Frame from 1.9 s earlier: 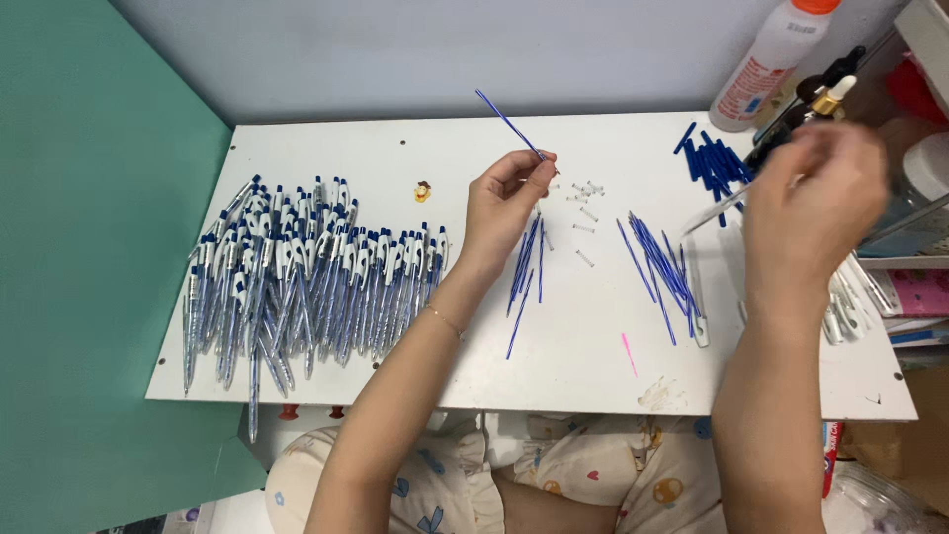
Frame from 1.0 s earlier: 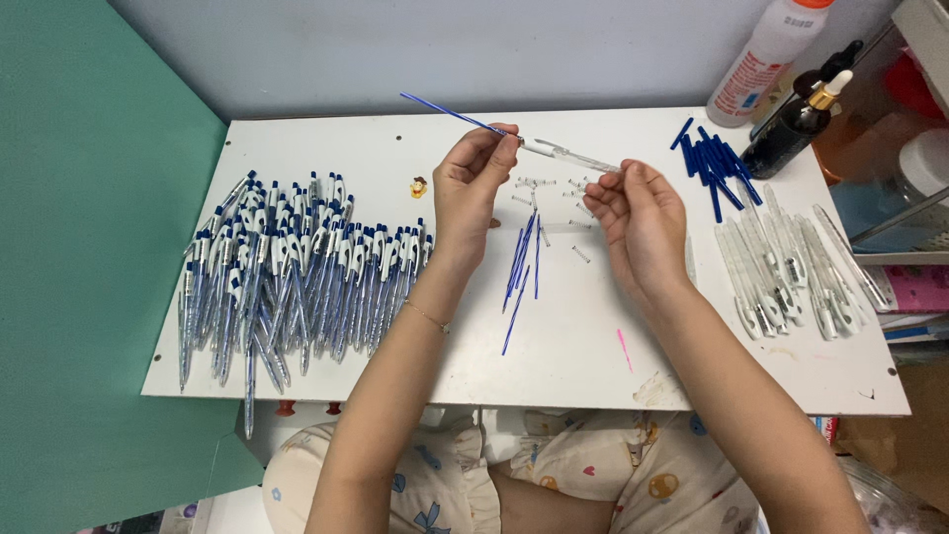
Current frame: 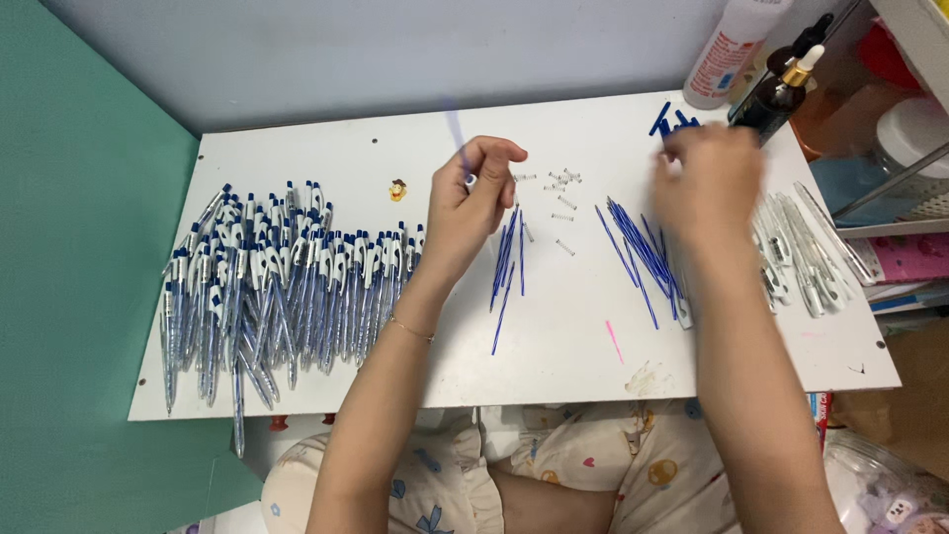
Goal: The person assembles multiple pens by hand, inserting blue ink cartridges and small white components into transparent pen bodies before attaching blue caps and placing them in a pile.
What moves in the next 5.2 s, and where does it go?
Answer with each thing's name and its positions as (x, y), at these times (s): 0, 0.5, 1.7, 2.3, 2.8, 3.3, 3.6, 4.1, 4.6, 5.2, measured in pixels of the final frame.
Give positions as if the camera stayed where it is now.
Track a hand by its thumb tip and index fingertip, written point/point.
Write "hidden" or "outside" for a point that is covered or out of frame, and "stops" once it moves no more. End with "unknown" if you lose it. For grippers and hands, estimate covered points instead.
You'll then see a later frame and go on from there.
clear pen barrel with white clip: (473, 182) (524, 228) (582, 223) (593, 222) (591, 224) (588, 223) (590, 223) (588, 230) (595, 236) (597, 239)
blue pen plunger cap: hidden hidden (631, 143) (607, 169) (589, 171) (589, 171) (586, 175) (580, 176) (586, 172) (592, 175)
left hand: (500, 143)/(523, 156) (510, 212)/(503, 182) (590, 229)/(587, 179) (597, 234)/(584, 211) (593, 232)/(578, 211) (590, 229)/(576, 210) (593, 234)/(579, 214) (591, 229)/(578, 207) (600, 232)/(587, 206) (606, 232)/(595, 204)
right hand: (658, 159)/(670, 155) (705, 187)/(724, 184) (638, 130)/(657, 109) (597, 164)/(618, 135) (581, 175)/(587, 151) (583, 176)/(588, 153) (580, 181)/(588, 162) (577, 179)/(582, 164) (586, 173)/(587, 167) (590, 169)/(583, 169)

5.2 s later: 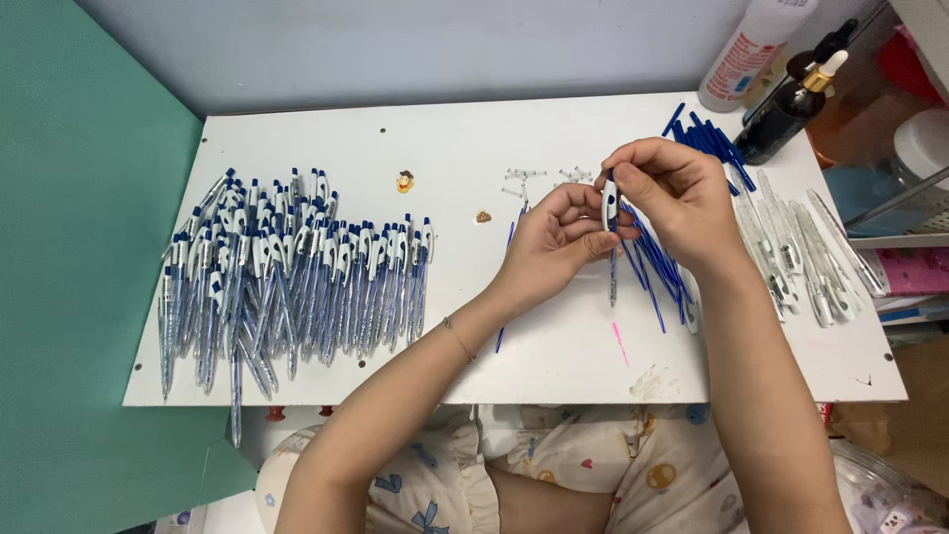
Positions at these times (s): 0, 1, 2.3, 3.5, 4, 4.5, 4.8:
thin blue ink cartridge: hidden hidden (602, 202) (585, 150) (577, 151) (525, 142) (511, 149)
clear pen barrel with white clip: hidden hidden hidden hidden hidden (690, 139) (647, 144)
left hand: (621, 234)/(610, 205) (337, 263)/(329, 240) (555, 201)/(554, 200) (587, 197)/(585, 200) (589, 199)/(595, 199) (567, 171)/(566, 172) (559, 161)/(558, 150)
right hand: (608, 168)/(601, 168) (650, 229)/(648, 226) (620, 203)/(608, 196) (718, 229)/(748, 208) (729, 224)/(746, 201) (751, 110)/(778, 91) (707, 129)/(719, 124)

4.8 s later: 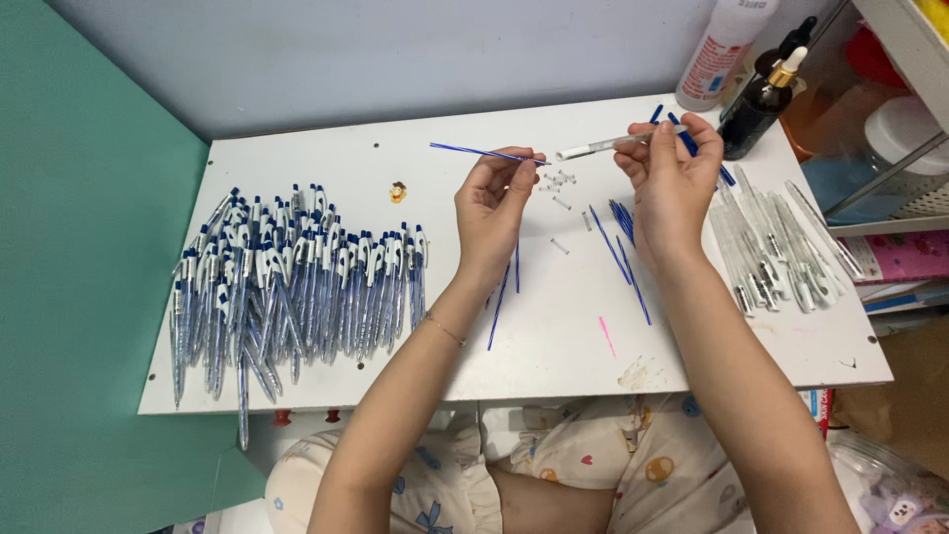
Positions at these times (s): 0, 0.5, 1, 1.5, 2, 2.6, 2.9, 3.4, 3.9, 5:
thin blue ink cartridge: (488, 153) (481, 155) (466, 87) hidden hidden hidden hidden hidden hidden hidden
clear pen barrel with white clip: (618, 142) (594, 149) (516, 177) (533, 180) (502, 186) (499, 184) (509, 185) (564, 212) (604, 226) (607, 241)
blue pen plunger cap: hidden hidden hidden hidden (632, 133) (588, 164) (593, 165) (613, 159) (595, 174) (604, 167)
left hand: (532, 161)/(532, 151) (529, 159)/(527, 151) (504, 153)/(510, 131) (552, 177)/(553, 142) (542, 188)/(553, 180) (527, 183)/(547, 163) (513, 191)/(552, 158) (575, 205)/(573, 193) (612, 240)/(603, 221) (612, 237)/(603, 219)
right hand: (672, 125)/(684, 121) (640, 134)/(651, 132) (569, 177)/(571, 172) (702, 167)/(708, 167) (634, 142)/(627, 119) (585, 159)/(583, 155) (582, 163)/(580, 159) (607, 151)/(601, 153) (590, 182)/(597, 170) (589, 179)/(593, 150)

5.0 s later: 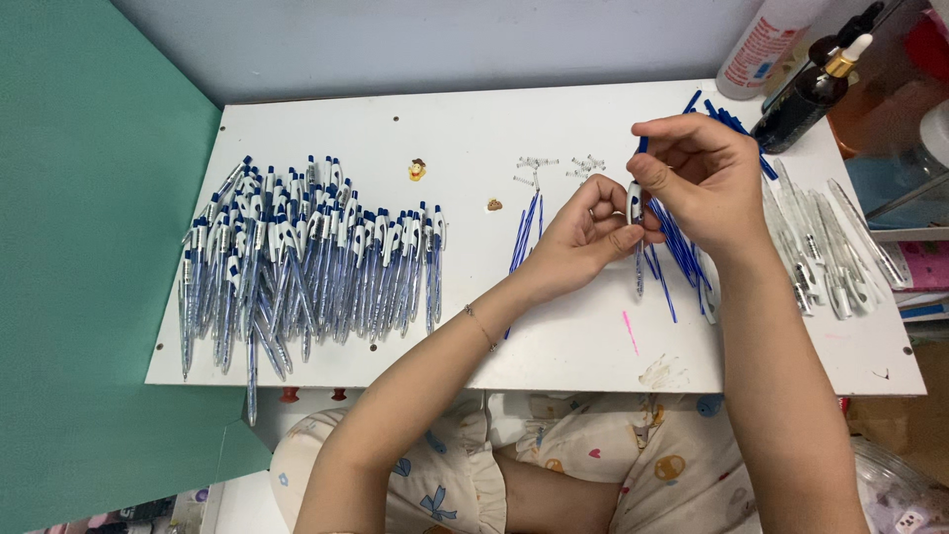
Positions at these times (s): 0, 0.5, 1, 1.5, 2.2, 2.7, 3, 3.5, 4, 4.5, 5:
clear pen barrel with white clip: (636, 233) (635, 239) (638, 241) (641, 241) (641, 251) (634, 240) (635, 241) (410, 240) (315, 193) hidden hidden
blue pen plunger cap: (641, 154) (653, 152) (647, 159) (640, 167) (641, 175) (656, 167) (659, 166) hidden hidden hidden hidden
thin blue ink cartridge: hidden hidden hidden hidden hidden hidden hidden (646, 237) (645, 219) (643, 181) (619, 198)
small metal spring: hidden hidden hidden hidden hidden hidden hidden (586, 234) (586, 234) (582, 219) (578, 202)
left hand: (641, 230)/(633, 210) (641, 229)/(622, 217) (641, 229)/(622, 217) (641, 227)/(625, 214) (642, 232)/(628, 226) (635, 224)/(632, 214) (637, 226)/(631, 214) (405, 235)/(402, 209) (330, 246)/(319, 214) (581, 242)/(595, 237) (572, 195)/(565, 201)
right hand: (624, 167)/(630, 135) (640, 161)/(655, 139) (637, 171)/(642, 148) (635, 176)/(635, 158) (645, 174)/(639, 177) (655, 159)/(649, 162) (663, 159)/(649, 159) (624, 215)/(645, 220) (651, 220)/(652, 217) (656, 189)/(648, 164) (621, 199)/(611, 196)

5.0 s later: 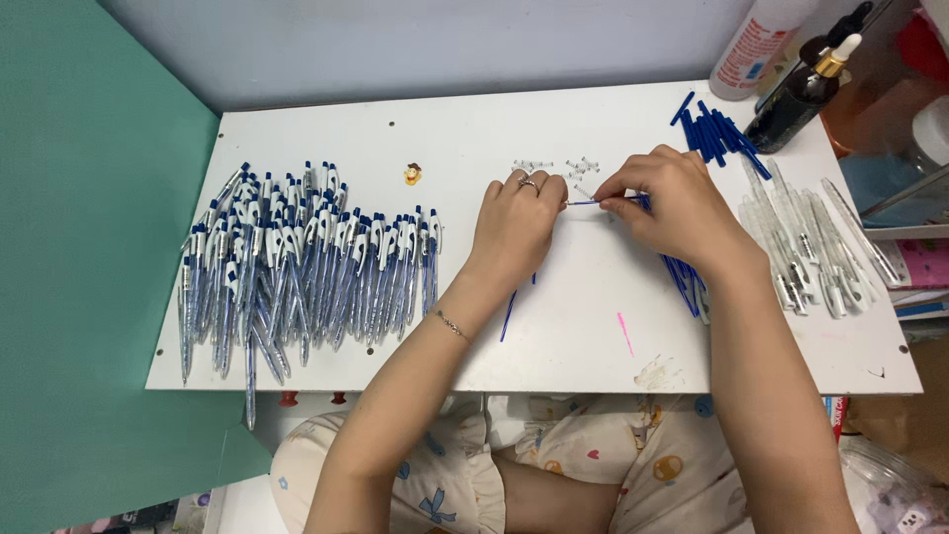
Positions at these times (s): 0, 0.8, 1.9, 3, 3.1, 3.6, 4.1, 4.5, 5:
thin blue ink cartridge: (605, 200) (594, 168) (537, 142) (445, 95) (476, 94) hidden hidden hidden hidden
clear pen barrel with white clip: hidden hidden (849, 73) (520, 166) (519, 184) (542, 191) (556, 183) (565, 187) (570, 193)
small metal spring: (566, 205) (570, 192) (571, 183) hidden hidden hidden hidden hidden hidden
left hand: (560, 198)/(554, 204) (560, 198)/(572, 194) (562, 173)/(566, 168) (486, 137)/(498, 104) (491, 140)/(499, 107) (538, 155)/(561, 140) (559, 184)/(581, 148) (563, 182)/(592, 161) (573, 192)/(599, 171)
right hand: (608, 202)/(598, 198) (594, 175)/(599, 137) (835, 92)/(863, 62) (557, 188)/(546, 203) (593, 172)/(586, 164) (705, 156)/(712, 150) (714, 155)/(722, 157) (689, 153)/(696, 133) (694, 161)/(702, 161)

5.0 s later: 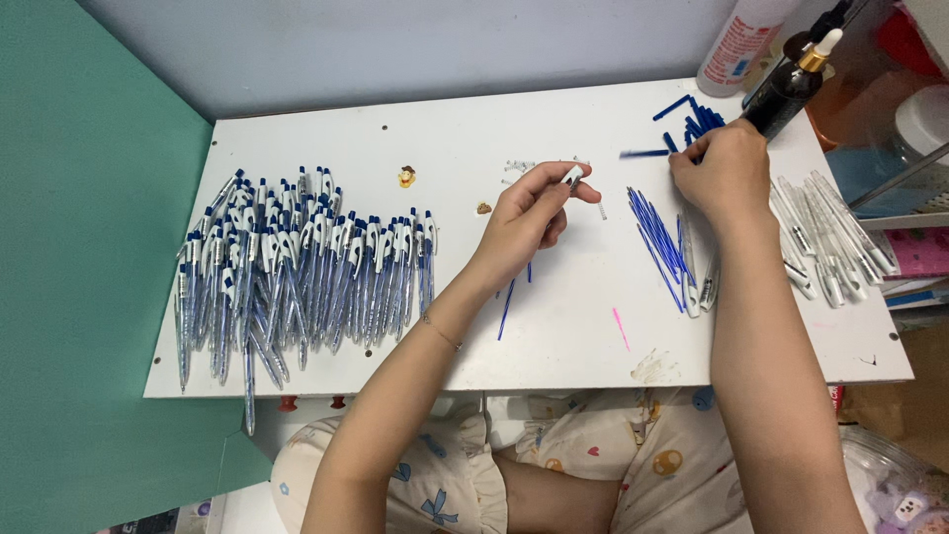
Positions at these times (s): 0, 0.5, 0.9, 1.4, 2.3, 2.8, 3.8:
clear pen barrel with white clip: (560, 191) (568, 197) (577, 203) (602, 224) (606, 235) (607, 228) (610, 249)
blue pen plunger cap: hidden (646, 123) (624, 141) (632, 152) (607, 171) (600, 183) (602, 183)
left hand: (563, 190)/(588, 169) (575, 200)/(595, 177) (586, 206)/(601, 176) (607, 225)/(610, 201) (611, 229)/(616, 199) (610, 230)/(613, 205) (618, 238)/(624, 203)
right hand: (682, 158)/(690, 158) (645, 128)/(633, 105) (625, 142)/(633, 102) (624, 161)/(646, 115) (602, 177)/(608, 150) (595, 191)/(599, 170) (602, 180)/(602, 175)

